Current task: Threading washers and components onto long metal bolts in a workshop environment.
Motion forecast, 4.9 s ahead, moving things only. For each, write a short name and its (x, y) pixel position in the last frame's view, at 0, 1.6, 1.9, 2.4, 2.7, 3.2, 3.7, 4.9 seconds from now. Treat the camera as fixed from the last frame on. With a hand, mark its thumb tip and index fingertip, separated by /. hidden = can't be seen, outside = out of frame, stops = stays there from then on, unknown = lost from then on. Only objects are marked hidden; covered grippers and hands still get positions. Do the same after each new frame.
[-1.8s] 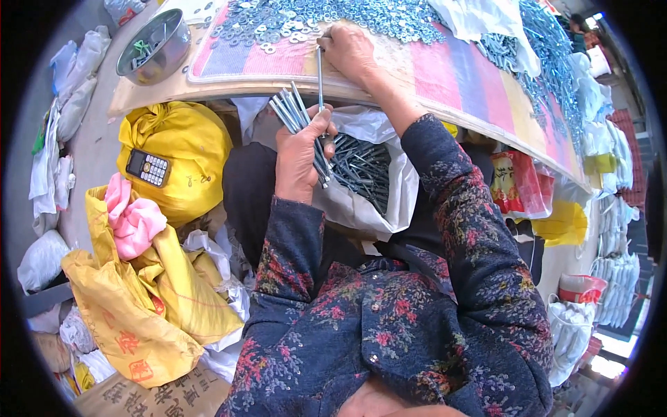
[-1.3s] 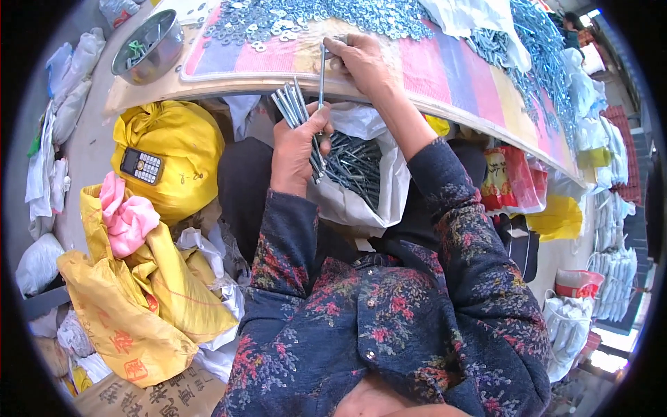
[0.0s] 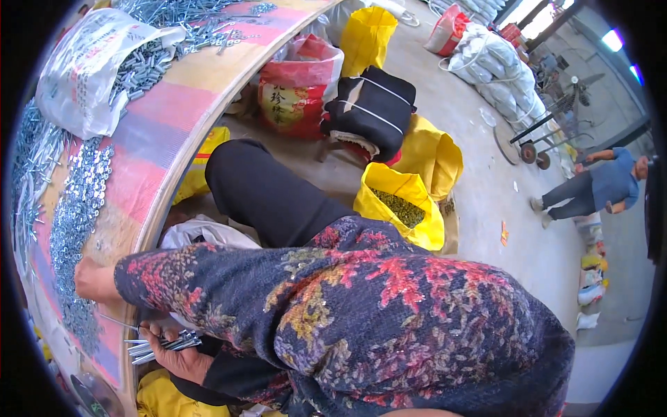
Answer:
bundle of long metal bolts: (165, 345) (168, 327) (165, 322) (168, 335) (168, 340) (168, 329) (166, 328) (170, 318)
long metal bolt: (125, 324) (128, 299) (126, 294) (127, 310) (126, 314) (128, 304) (127, 300) (131, 284)
left hand: (143, 326)/(145, 320) (154, 306)/(156, 304) (152, 302)/(148, 300) (148, 318)/(150, 314) (147, 320)/(149, 317) (153, 312)/(152, 308) (151, 310)/(153, 306) (157, 299)/(158, 296)
right hand: (96, 291)/(91, 286) (138, 308)/(134, 301) (101, 258)/(95, 256) (107, 288)/(101, 268) (106, 285)/(99, 265) (106, 274)/(101, 259) (149, 244)/(149, 238) (124, 152)/(133, 127)

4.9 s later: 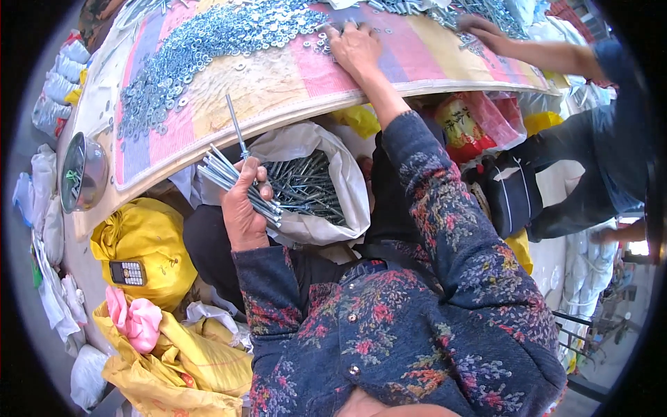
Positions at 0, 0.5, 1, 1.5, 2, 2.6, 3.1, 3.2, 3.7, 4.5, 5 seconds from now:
bundle of long metal bolts: (241, 188) (253, 178) (254, 182) (256, 181) (266, 180) (255, 186) (214, 171) (228, 186) (231, 183) (246, 203) (260, 193)
long metal bolt: (237, 128) (260, 119) (257, 122) (265, 123) (279, 121) (268, 130) (220, 117) (216, 127) (223, 122) hidden hidden
long metal bolt: hidden hidden hidden hidden hidden hidden hidden hidden hidden (243, 170) (269, 130)
left hand: (250, 163)/(250, 161) (269, 157)/(268, 153) (267, 158)/(266, 155) (276, 162)/(273, 158) (285, 161)/(285, 158) (275, 168)/(275, 163) (246, 158)/(244, 155) (244, 160)/(243, 158) (237, 160)/(240, 153) (266, 182)/(271, 178) (274, 170)/(283, 172)
right hand: (330, 32)/(352, 23) (318, 59)/(331, 43) (278, 71)/(281, 58) (378, 45)/(380, 38) (312, 66)/(318, 70) (267, 96)/(267, 97) (248, 195)/(243, 184) (241, 253)/(224, 246) (240, 169)/(237, 152) (279, 158)/(283, 149) (277, 83)/(281, 81)

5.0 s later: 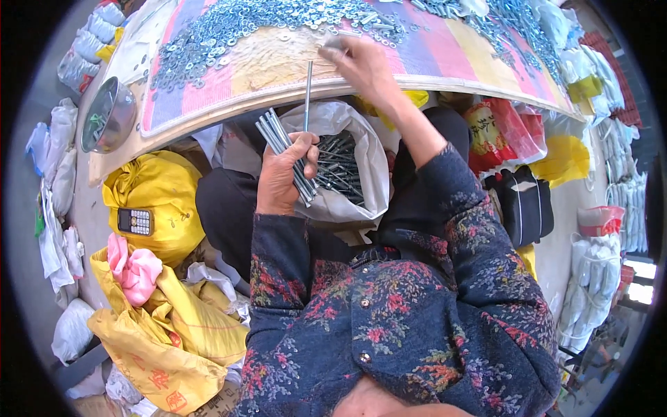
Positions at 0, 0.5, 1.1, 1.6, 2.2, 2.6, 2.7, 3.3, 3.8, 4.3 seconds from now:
bundle of long metal bolts: (288, 156) (287, 150) (257, 152) (239, 163) (277, 153) (285, 135) (277, 129) (304, 133) (305, 137) (293, 140)
long metal bolt: (307, 98) (309, 92) (279, 95) (228, 105) (290, 94) (298, 73) (288, 70) (326, 77) (329, 80) (307, 78)
short metal sleeve: (331, 45) (336, 46) (274, 125) hidden hidden hidden hidden hidden hidden hidden
short metal sleeve: (348, 34) (348, 34) (348, 34) (348, 34) (348, 34) (348, 34) (348, 34) (348, 34) (348, 34) (287, 41)
left hand: (306, 135)/(314, 140) (309, 128)/(315, 133) (264, 121)/(278, 125) (242, 135)/(254, 122) (297, 129)/(305, 126) (298, 107)/(305, 107) (298, 99)/(307, 100) (330, 116)/(333, 117) (328, 117)/(329, 118) (310, 119)/(313, 120)
right hand: (320, 56)/(324, 56) (345, 34)/(332, 39) (273, 106)/(270, 104) (229, 58)/(233, 46) (292, 59)/(288, 70) (315, 86)/(309, 78) (320, 46)/(320, 37) (330, 39)/(325, 49) (398, 46)/(400, 40) (318, 41)/(313, 32)

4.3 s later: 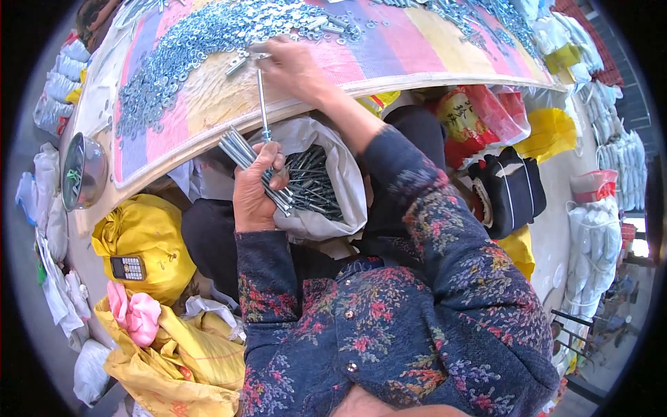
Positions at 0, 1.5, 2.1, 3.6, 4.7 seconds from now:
bundle of long metal bolts: (257, 171) (258, 181) (248, 173) (214, 170) (255, 191)
long metal bolt: (262, 104) (270, 117) (258, 109) (214, 120) hidden
left hand: (271, 147)/(275, 146) (276, 158)/(277, 158) (269, 150)/(269, 148) (229, 159)/(232, 157) (265, 167)/(281, 164)
right hand: (270, 59)/(264, 50) (267, 77)/(271, 74) (255, 128)/(270, 121) (222, 230)/(208, 214) (258, 115)/(256, 117)

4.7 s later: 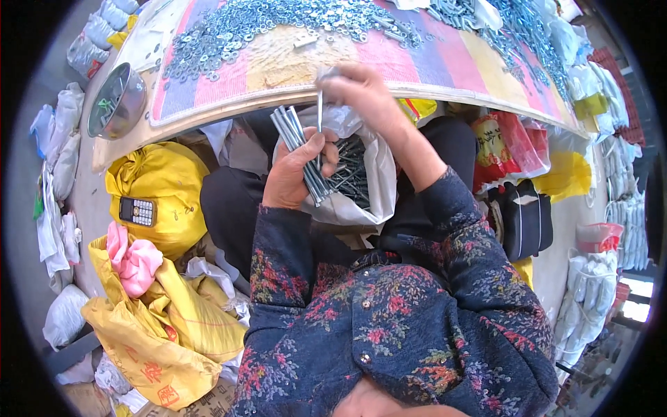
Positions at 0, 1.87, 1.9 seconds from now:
bundle of long metal bolts: (302, 154) (280, 145) (281, 145)
long metal bolt: (320, 106) (288, 86) (289, 86)
left hand: (319, 133)/(332, 136) (293, 116)/(304, 113) (296, 115)/(306, 112)
right hand: (323, 85)/(318, 88) (296, 31)/(303, 26) (301, 30)/(308, 25)

